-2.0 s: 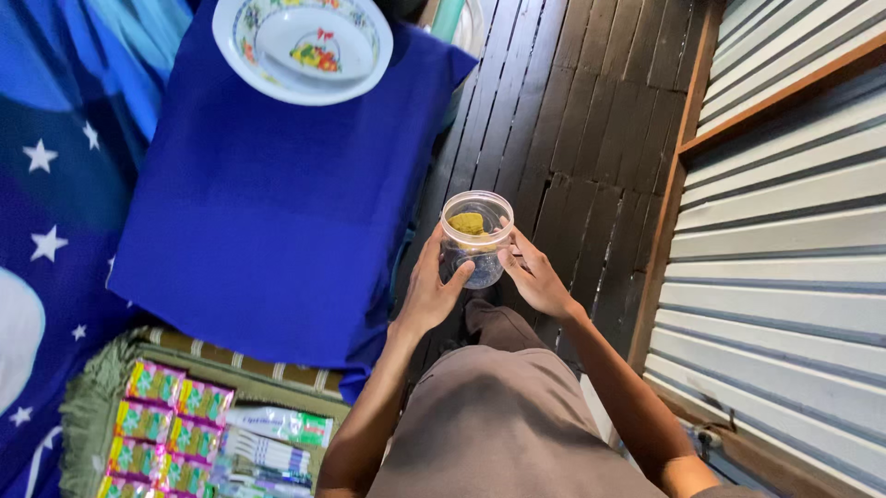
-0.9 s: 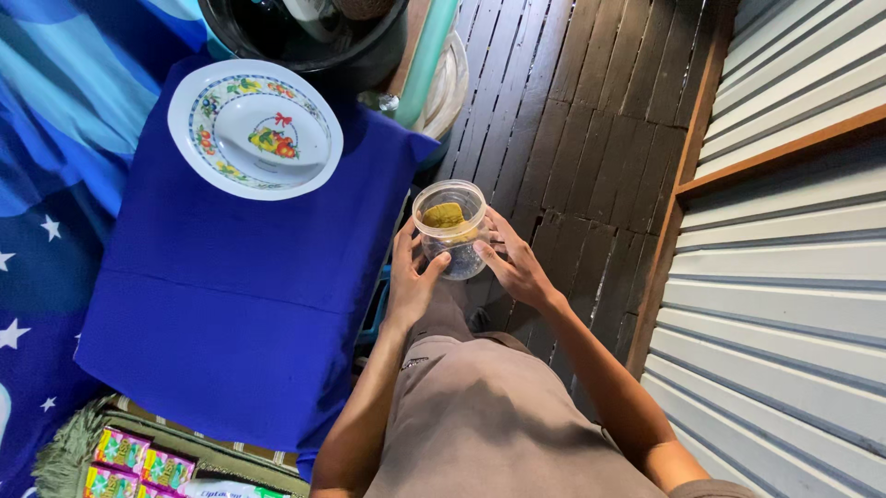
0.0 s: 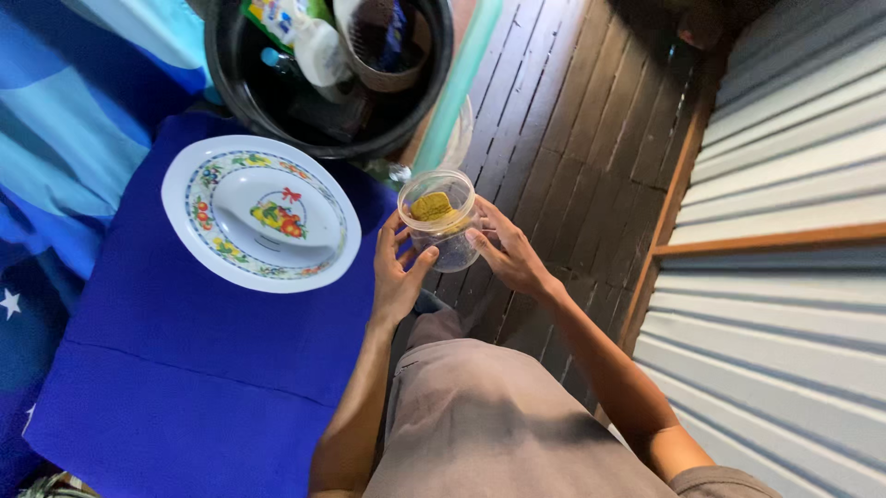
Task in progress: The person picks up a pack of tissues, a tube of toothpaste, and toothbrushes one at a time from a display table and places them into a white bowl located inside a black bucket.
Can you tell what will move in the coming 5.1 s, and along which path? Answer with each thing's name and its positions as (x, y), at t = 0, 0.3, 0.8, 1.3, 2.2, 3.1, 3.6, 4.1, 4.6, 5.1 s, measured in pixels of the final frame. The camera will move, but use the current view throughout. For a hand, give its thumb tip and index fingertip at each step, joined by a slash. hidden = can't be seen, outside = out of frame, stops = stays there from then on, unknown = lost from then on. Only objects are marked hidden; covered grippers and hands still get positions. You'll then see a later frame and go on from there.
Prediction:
clear plastic jar with yellow sponge: (440, 217) (411, 173) (354, 107) (330, 59) (341, 97) (353, 99) (355, 117) stops
left hand: (433, 252)/(404, 208) (398, 208)/(372, 173) (329, 139)/(314, 112) (297, 65)/(291, 55) (328, 96)/(303, 93) (336, 103)/(319, 89) (324, 115)/(306, 95) (313, 217)/(288, 203) (324, 404)/(298, 412) outside
right hand: (472, 234)/(473, 195) (444, 184)/(442, 144) (392, 110)/(383, 78) (353, 41)/(346, 36) (361, 110)/(354, 67) (367, 98)/(346, 70) (346, 96)/(321, 76) (318, 179)/(281, 166) (317, 359)/(279, 365) outside

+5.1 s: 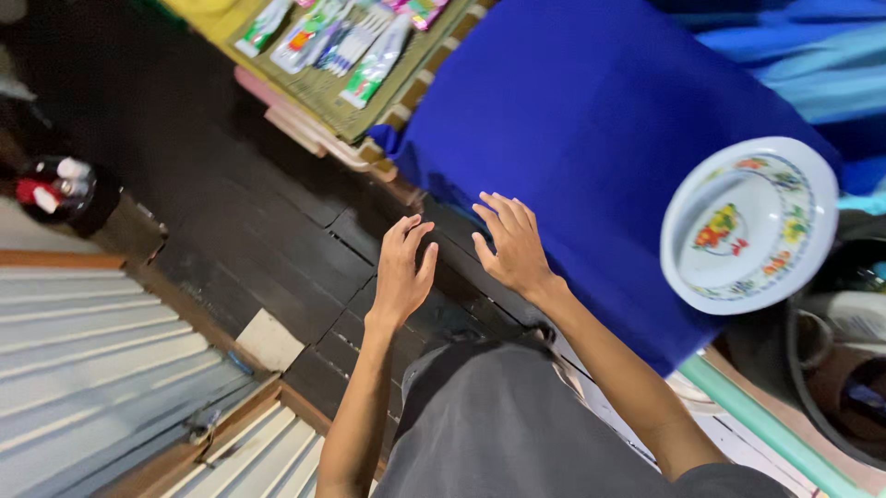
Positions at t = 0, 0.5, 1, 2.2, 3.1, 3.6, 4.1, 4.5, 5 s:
left hand: (433, 247)/(429, 225) (349, 254)/(341, 234) (271, 217)/(260, 198) (191, 116)/(183, 103) (44, 65)/(41, 48) (10, 17)/(8, 3) outside outside outside
right hand: (476, 237)/(477, 205) (392, 240)/(383, 211) (308, 199)/(291, 169) (225, 102)/(206, 75) (76, 53)/(63, 25) (63, 8)/outside outside outside outside

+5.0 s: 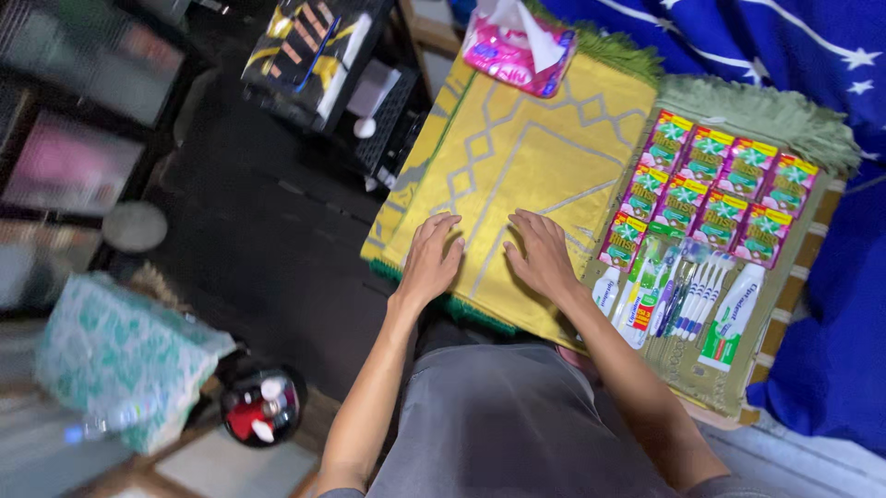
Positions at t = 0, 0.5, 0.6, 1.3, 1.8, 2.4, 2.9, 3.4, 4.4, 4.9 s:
pink Jolly tissue pack: (518, 50) (518, 50) (518, 50) (518, 50) (518, 50) (512, 77) (512, 142) (504, 195) (597, 319) (667, 434)
left hand: (459, 243)/(456, 220) (428, 182)/(432, 159) (423, 170)/(429, 147) (449, 110)/(451, 89) (474, 68)/(471, 33) (477, 63)/(473, 32) (463, 102)/(466, 92) (453, 147)/(456, 135) (579, 268)/(588, 262) (686, 416)/(696, 410)
right hand: (508, 247)/(514, 217) (479, 193)/(490, 171) (479, 182)/(489, 164) (509, 140)/(525, 124) (533, 107)/(549, 78) (544, 87)/(546, 75) (552, 144)/(568, 141) (541, 211)/(546, 208) (630, 378)/(636, 375) outside

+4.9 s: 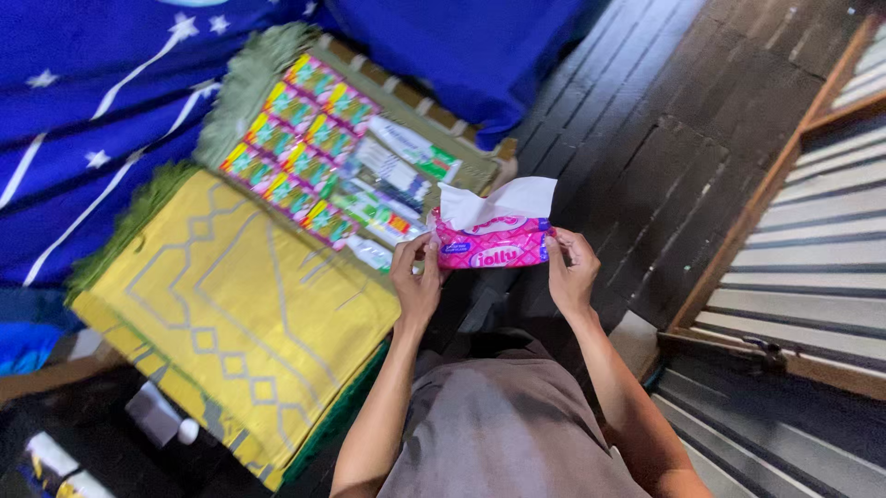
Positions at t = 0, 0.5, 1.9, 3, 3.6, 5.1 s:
pink Jolly tissue pack: (491, 234) (588, 210) (720, 29) outside outside outside
left hand: (431, 245)/(429, 234) (530, 208)/(530, 196) (664, 12)/(665, 2) outside outside outside
right hand: (550, 238)/(549, 230) (645, 227)/(645, 219) (772, 62)/(773, 57) outside outside outside

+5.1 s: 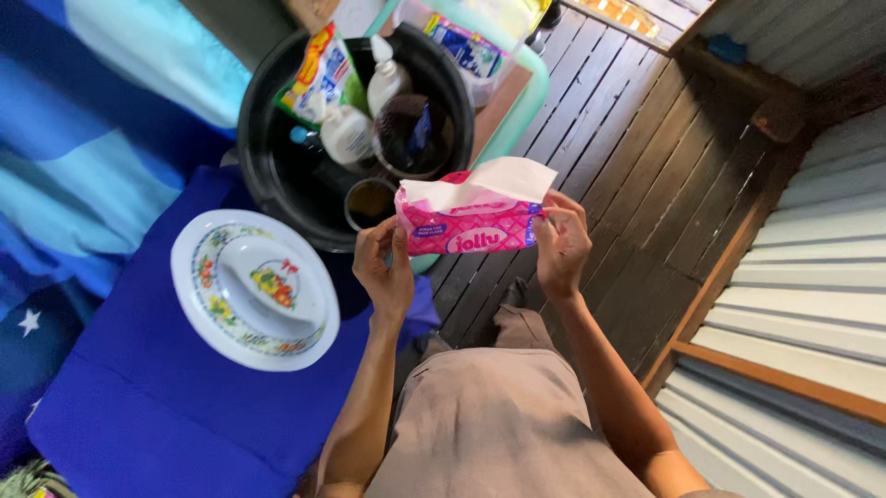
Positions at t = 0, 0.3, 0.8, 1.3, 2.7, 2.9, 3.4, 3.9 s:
pink Jolly tissue pack: (469, 216) (527, 172) (563, 149) (582, 68) (453, 33) (454, 39) (456, 33) (465, 35)
left hand: (402, 228)/(399, 218) (470, 169)/(466, 161) (524, 107)/(518, 99) (561, 52)/(525, 33) (473, 40)/(438, 28) (471, 50)/(436, 44) (479, 32)/(454, 19) (511, 0)/outside
right hand: (538, 220)/(539, 215) (631, 170)/(622, 144) (634, 128)/(608, 122) (659, 40)/(644, 37) (504, 22)/(487, 11) (503, 31)/(486, 20) outside outside

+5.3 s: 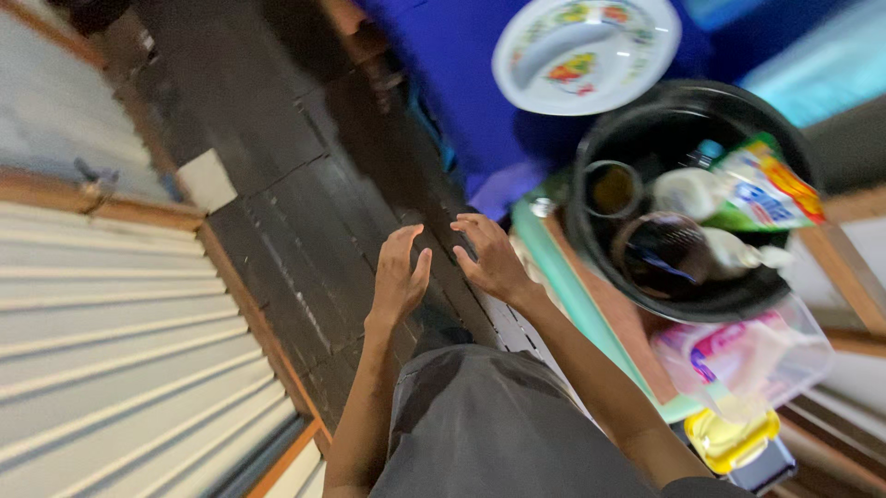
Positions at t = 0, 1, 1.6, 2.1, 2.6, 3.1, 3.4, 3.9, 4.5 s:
left hand: (428, 250)/(420, 225) (295, 190)/(279, 169) (268, 100)/(251, 81) (244, 66)/(230, 49) outside outside outside outside outside
right hand: (457, 252)/(455, 227) (322, 173)/(314, 151) (295, 81)/(286, 60) (271, 47)/(262, 28) outside outside outside outside outside

